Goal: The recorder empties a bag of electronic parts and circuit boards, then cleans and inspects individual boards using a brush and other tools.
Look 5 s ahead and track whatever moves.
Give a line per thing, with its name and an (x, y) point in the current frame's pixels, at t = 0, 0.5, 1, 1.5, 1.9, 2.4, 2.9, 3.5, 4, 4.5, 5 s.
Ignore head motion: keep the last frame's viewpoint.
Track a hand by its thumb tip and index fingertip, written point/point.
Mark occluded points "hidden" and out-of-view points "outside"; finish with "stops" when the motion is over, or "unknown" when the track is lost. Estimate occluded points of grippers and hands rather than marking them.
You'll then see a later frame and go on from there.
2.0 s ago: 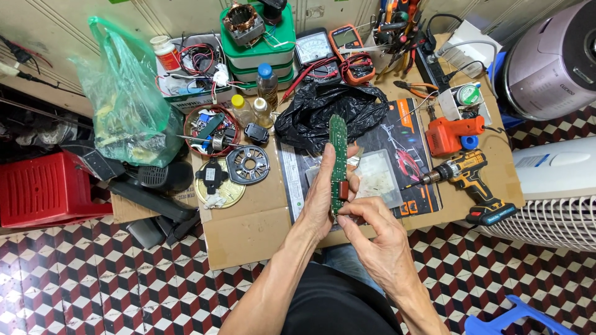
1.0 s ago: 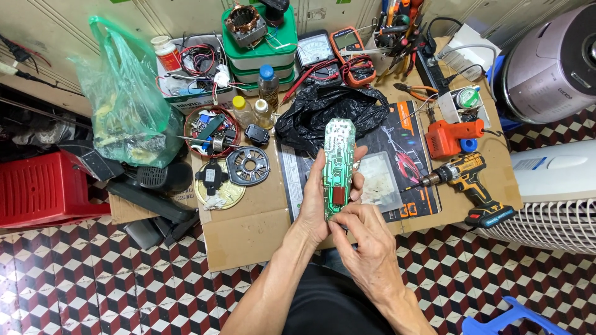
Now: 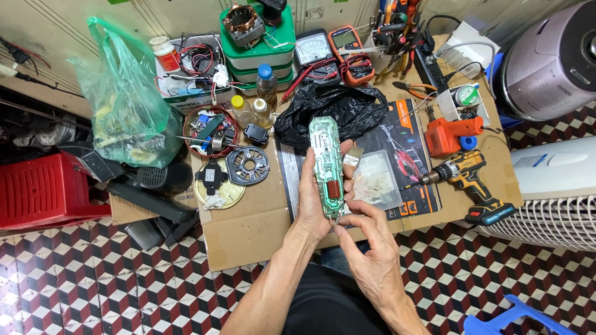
left hand: (308, 150)/(348, 142) (310, 149)/(352, 142) (313, 147)/(355, 142) (310, 149)/(351, 143) (309, 150)/(349, 145) (308, 150)/(348, 144) (329, 152)/(336, 152) (325, 155)/(324, 158) (325, 158)/(322, 159) stops
right hand: (336, 232)/(341, 222) (337, 233)/(341, 222) (340, 232)/(338, 212) (343, 237)/(331, 216) (342, 238)/(331, 216) (340, 237)/(332, 216) (352, 224)/(347, 209) (354, 219)/(346, 211) stops

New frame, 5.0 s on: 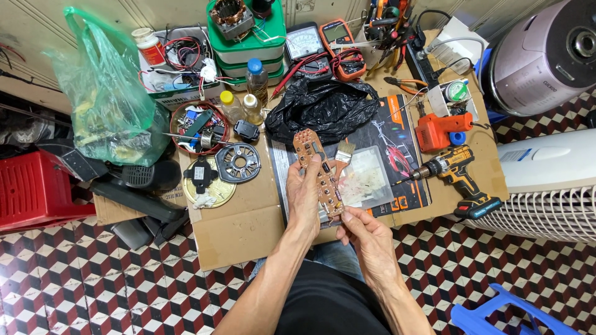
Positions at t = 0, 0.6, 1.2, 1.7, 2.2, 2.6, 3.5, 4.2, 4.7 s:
long green and brown circuit board: (319, 174) (322, 175) (326, 176) (328, 173) (332, 174) (331, 180) stops
left hand: (316, 157)/(311, 158) (316, 159)/(317, 158) (324, 164)/(329, 165) (326, 164)/(331, 163) (333, 167)/(337, 167) (328, 167)/(337, 166) stops
right hand: (348, 216)/(338, 211) (348, 217)/(339, 211) (353, 213)/(346, 211) (356, 217)/(346, 210) (359, 219)/(349, 216) (363, 218)/(349, 218) (366, 217)/(348, 223) stops

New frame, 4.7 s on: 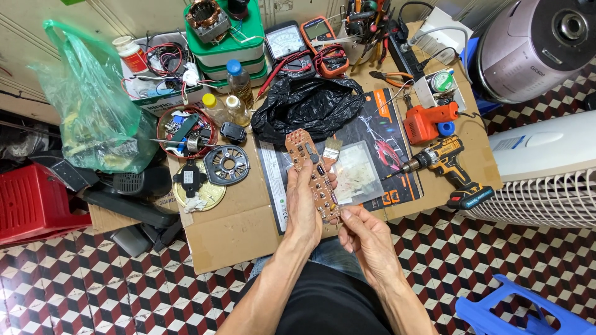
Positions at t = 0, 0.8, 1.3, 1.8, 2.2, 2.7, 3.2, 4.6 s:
long green and brown circuit board: (313, 175) (309, 166) (303, 177) (301, 178) (302, 178) (298, 178) (295, 179) (302, 163)
left hand: (306, 162)/(315, 163) (313, 165)/(316, 162) (317, 182)/(305, 159) (314, 185)/(311, 160) (325, 197)/(325, 177) (321, 195)/(323, 185) (319, 196)/(321, 183) (338, 171)/(331, 159)
right hand: (347, 212)/(337, 217) (342, 214)/(344, 205) (361, 205)/(370, 185) (351, 200)/(357, 177) (350, 201)/(359, 175) (349, 201)/(353, 180) (347, 199)/(348, 186) (374, 174)/(371, 155)

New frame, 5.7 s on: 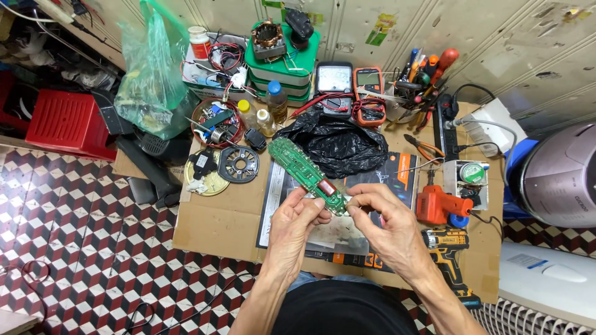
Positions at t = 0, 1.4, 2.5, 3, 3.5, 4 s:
long green and brown circuit board: (307, 174) (306, 185) (302, 193) (303, 196) (317, 219) (326, 210)
left hand: (320, 201)/(322, 184) (333, 209)/(328, 192) (333, 215)/(327, 198) (335, 216)/(326, 199) (324, 242)/(322, 226) (329, 235)/(331, 223)
right hand: (351, 213)/(351, 205) (360, 217)/(366, 188) (355, 222)/(359, 205) (351, 223)/(357, 204) (387, 239)/(380, 239) (452, 211)/(456, 195)

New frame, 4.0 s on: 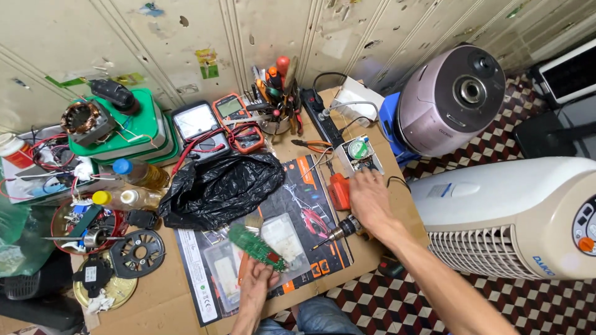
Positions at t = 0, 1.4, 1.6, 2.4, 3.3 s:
long green and brown circuit board: (256, 247) (262, 253) (264, 247) (264, 242) (268, 237)
orange soldering gun: (342, 193) outside outside outside (425, 187)
left hand: (270, 269)/(267, 256) (263, 276)/(266, 264) (264, 265)/(266, 254) (251, 261)/(244, 250) (282, 260)/(270, 243)
right hand: (357, 194)/(353, 178) outside unknown

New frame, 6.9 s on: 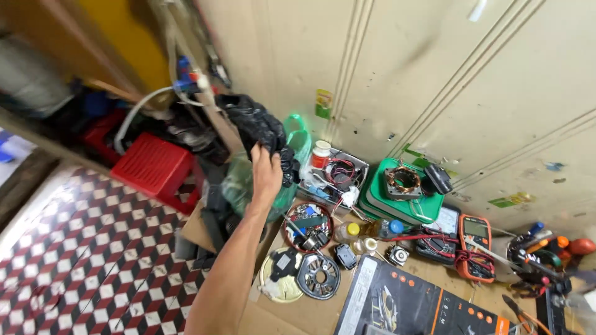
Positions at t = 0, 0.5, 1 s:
black plastic bag: (261, 133) (271, 151) (286, 143)
left hand: (272, 157)/(265, 142) (284, 169)/(283, 169) (283, 171)/(283, 161)

